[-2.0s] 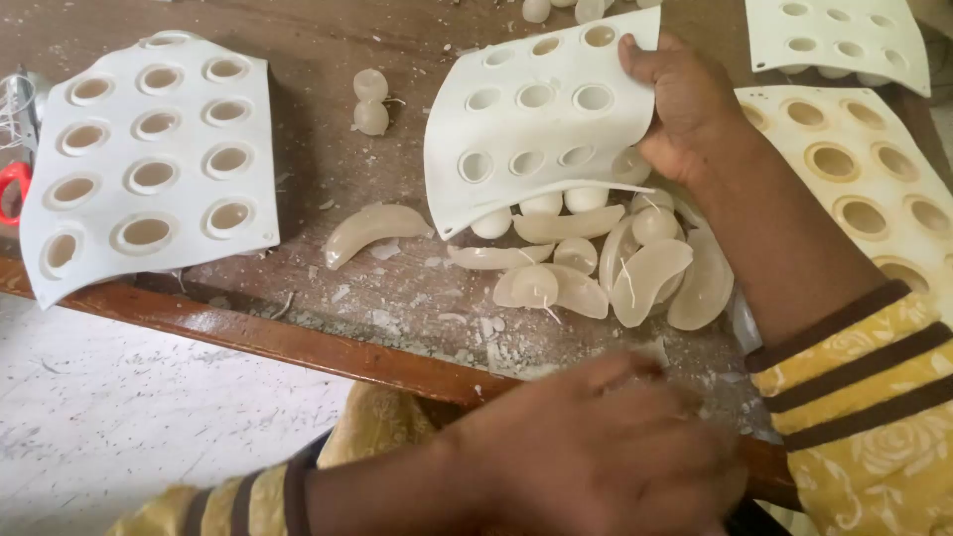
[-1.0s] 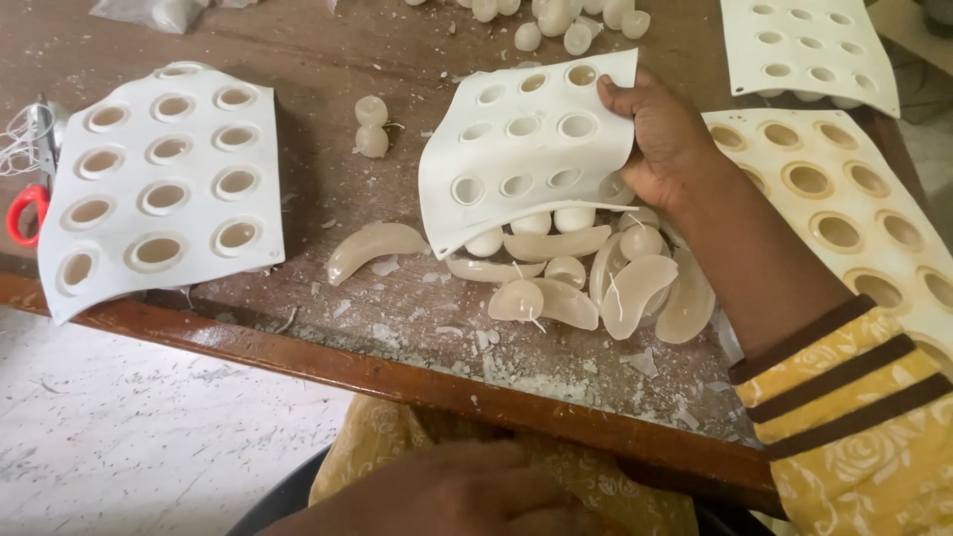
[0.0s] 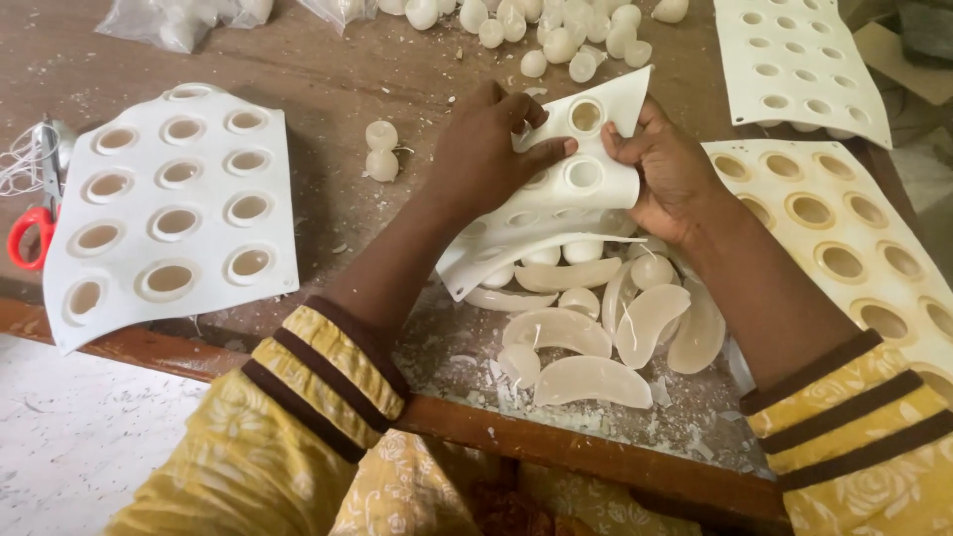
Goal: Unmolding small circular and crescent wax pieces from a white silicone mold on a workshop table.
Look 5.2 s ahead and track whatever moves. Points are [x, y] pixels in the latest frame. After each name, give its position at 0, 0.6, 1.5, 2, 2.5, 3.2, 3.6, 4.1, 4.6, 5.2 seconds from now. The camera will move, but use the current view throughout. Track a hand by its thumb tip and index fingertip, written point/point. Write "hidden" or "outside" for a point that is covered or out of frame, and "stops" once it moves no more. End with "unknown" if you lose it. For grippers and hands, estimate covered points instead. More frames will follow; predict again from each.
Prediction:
white silicone mold with round cavities: [554, 191] [562, 190] [571, 187] [569, 186] [570, 185] [554, 188] [544, 188] [538, 188] [534, 191] [535, 195]
left hand: [573, 148]/[532, 123] [581, 152]/[533, 132] [574, 163]/[561, 116] [564, 162]/[554, 126] [556, 156]/[563, 106] [569, 145]/[541, 115] [559, 143]/[526, 121] [552, 139]/[524, 118] [539, 138]/[512, 123] [551, 144]/[525, 129]
right hand: [604, 144]/[605, 101] [607, 124]/[601, 118] [617, 130]/[624, 107] [610, 135]/[619, 109] [611, 135]/[604, 114] [580, 143]/[581, 109] [584, 122]/[577, 107] [621, 137]/[598, 115] [589, 141]/[579, 114] [609, 118]/[596, 123]

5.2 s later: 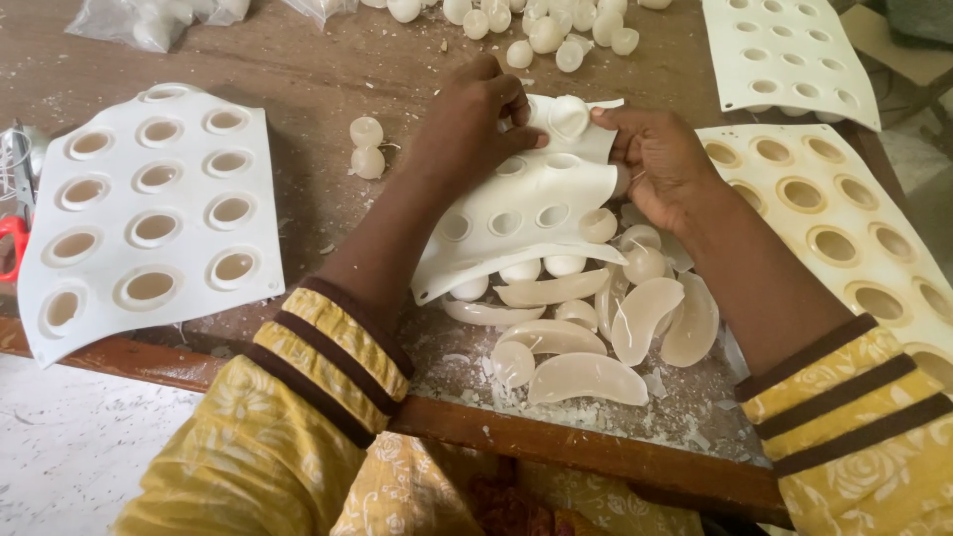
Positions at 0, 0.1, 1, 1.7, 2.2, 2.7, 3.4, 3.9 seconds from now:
white silicone mold with round cavities: [527, 194] [527, 194] [531, 201] [526, 207] [528, 202] [527, 198] [533, 218] [532, 214]
left hand: [542, 141]/[516, 127] [546, 141]/[518, 126] [567, 128]/[565, 118] [581, 133]/[603, 116] [580, 120]/[542, 121] [564, 134]/[546, 149] [581, 169]/[560, 169] [580, 169]/[560, 168]
right hand: [599, 114]/[587, 120] [599, 118]/[588, 121] [596, 135]/[577, 133] [596, 133]/[579, 132] [575, 144]/[576, 128] [586, 138]/[576, 133] [586, 130]/[580, 129] [575, 147]/[571, 132]

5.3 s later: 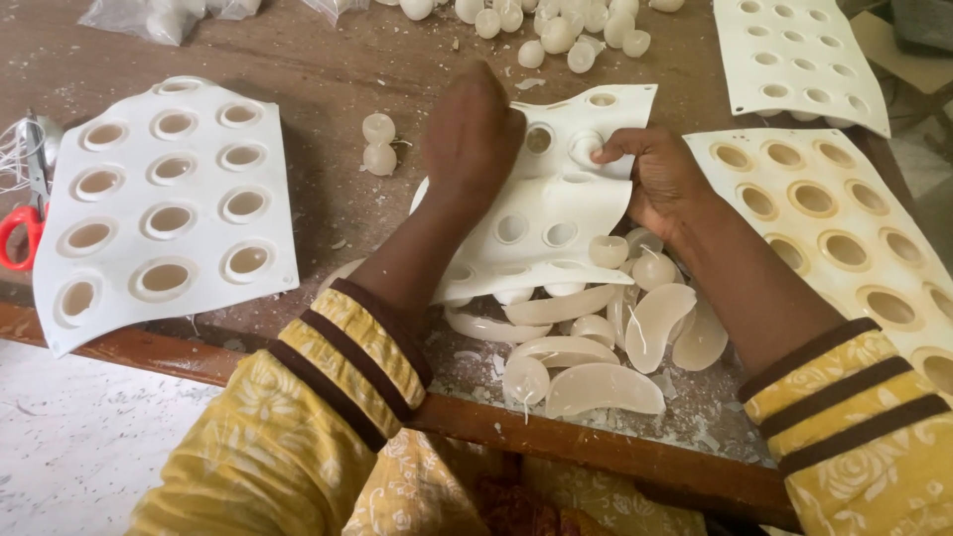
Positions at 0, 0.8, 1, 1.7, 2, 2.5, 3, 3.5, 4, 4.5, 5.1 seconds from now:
small round wax piece: [538, 140] hidden hidden hidden hidden hidden [544, 147] [551, 148] [556, 140] stops
left hand: [528, 123]/[505, 120] [552, 138]/[551, 124] [558, 148]/[560, 130] [565, 144]/[565, 135] [559, 153]/[559, 153] [548, 161]/[545, 159] [531, 136]/[515, 115] [523, 146]/[521, 132] [543, 130]/[519, 129] [543, 142]/[527, 116] [562, 142]/[535, 152]
right hand: [599, 151]/[584, 128] [592, 154]/[583, 136] [589, 156]/[583, 135] [589, 155]/[586, 133] [600, 141]/[584, 127] [577, 143]/[578, 132] [584, 170]/[578, 142] [573, 156]/[571, 149] [580, 146]/[575, 132] [573, 148]/[566, 134] [586, 151]/[575, 136]

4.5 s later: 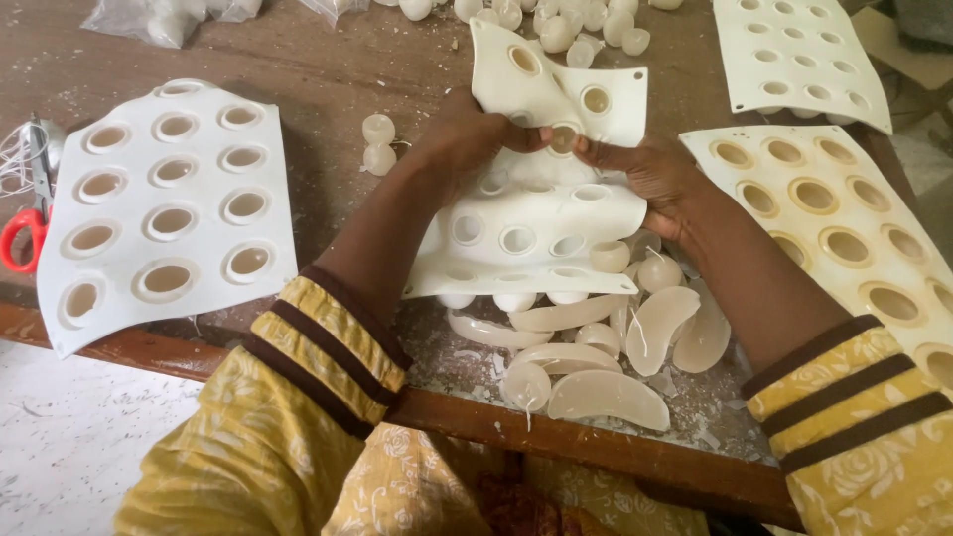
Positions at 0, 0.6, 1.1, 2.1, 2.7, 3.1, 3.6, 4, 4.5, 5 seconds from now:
white silicone mold with round cavities: [536, 182] [542, 184] [547, 192] [552, 207] [549, 198] [536, 199] [525, 192] [523, 194] [519, 200] [523, 190]
small round wax piece: [563, 138] [564, 132] [572, 149] [585, 175] [576, 147] [554, 135] [549, 129] [545, 125] [534, 127] [547, 116]
left hand: [547, 142]/[531, 116] [566, 141]/[539, 151] [576, 182]/[558, 151] [566, 188]/[569, 140] [561, 179]/[571, 159] [536, 162]/[541, 155] [544, 95]/[535, 113] [526, 92]/[522, 113] [517, 101]/[519, 122] [529, 87]/[512, 116]
right hand: [577, 147]/[570, 133] [591, 150]/[580, 135] [586, 129]/[578, 130] [594, 160]/[584, 134] [581, 137]/[582, 148] [557, 121]/[565, 103] [541, 146]/[556, 103] [534, 154]/[549, 127] [527, 161]/[542, 143] [560, 126]/[578, 118]

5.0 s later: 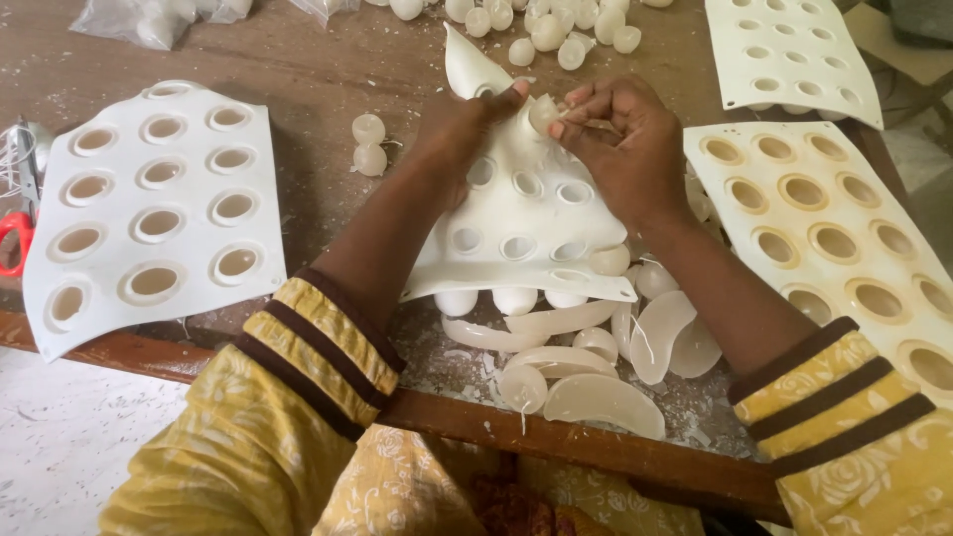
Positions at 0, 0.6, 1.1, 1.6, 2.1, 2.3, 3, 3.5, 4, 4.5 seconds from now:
left hand: [527, 87]/[510, 117] [525, 91]/[515, 108] [514, 95]/[491, 98] [521, 96]/[504, 94] [513, 73]/[494, 74] [551, 87]/[527, 49] [533, 97]/[511, 25] [516, 95]/[493, 28] [522, 91]/[485, 35] [530, 161]/[520, 151]
right hand: [559, 127]/[577, 119] [550, 141]/[560, 101] [644, 96]/[642, 128] [600, 103]/[588, 95] [588, 130]/[585, 119] [578, 152]/[574, 142] [566, 153]/[540, 146] [577, 158]/[542, 156] [543, 168]/[547, 146] [547, 152]/[558, 151]

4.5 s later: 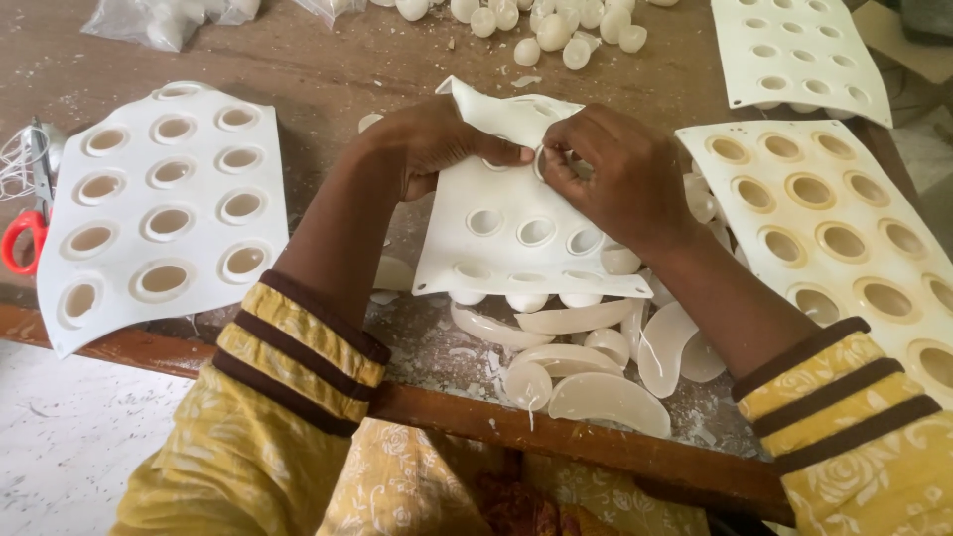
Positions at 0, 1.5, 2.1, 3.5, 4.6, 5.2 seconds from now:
left hand: [529, 158]/[520, 149] [514, 137]/[495, 113] [538, 148]/[525, 138] [530, 152]/[514, 114] [518, 158]/[511, 118] [518, 165]/[497, 116]
right hand: [547, 150]/[558, 148] [565, 140]/[564, 128] [544, 176]/[560, 147] [562, 133]/[563, 111] [569, 131]/[585, 138] [563, 131]/[570, 123]

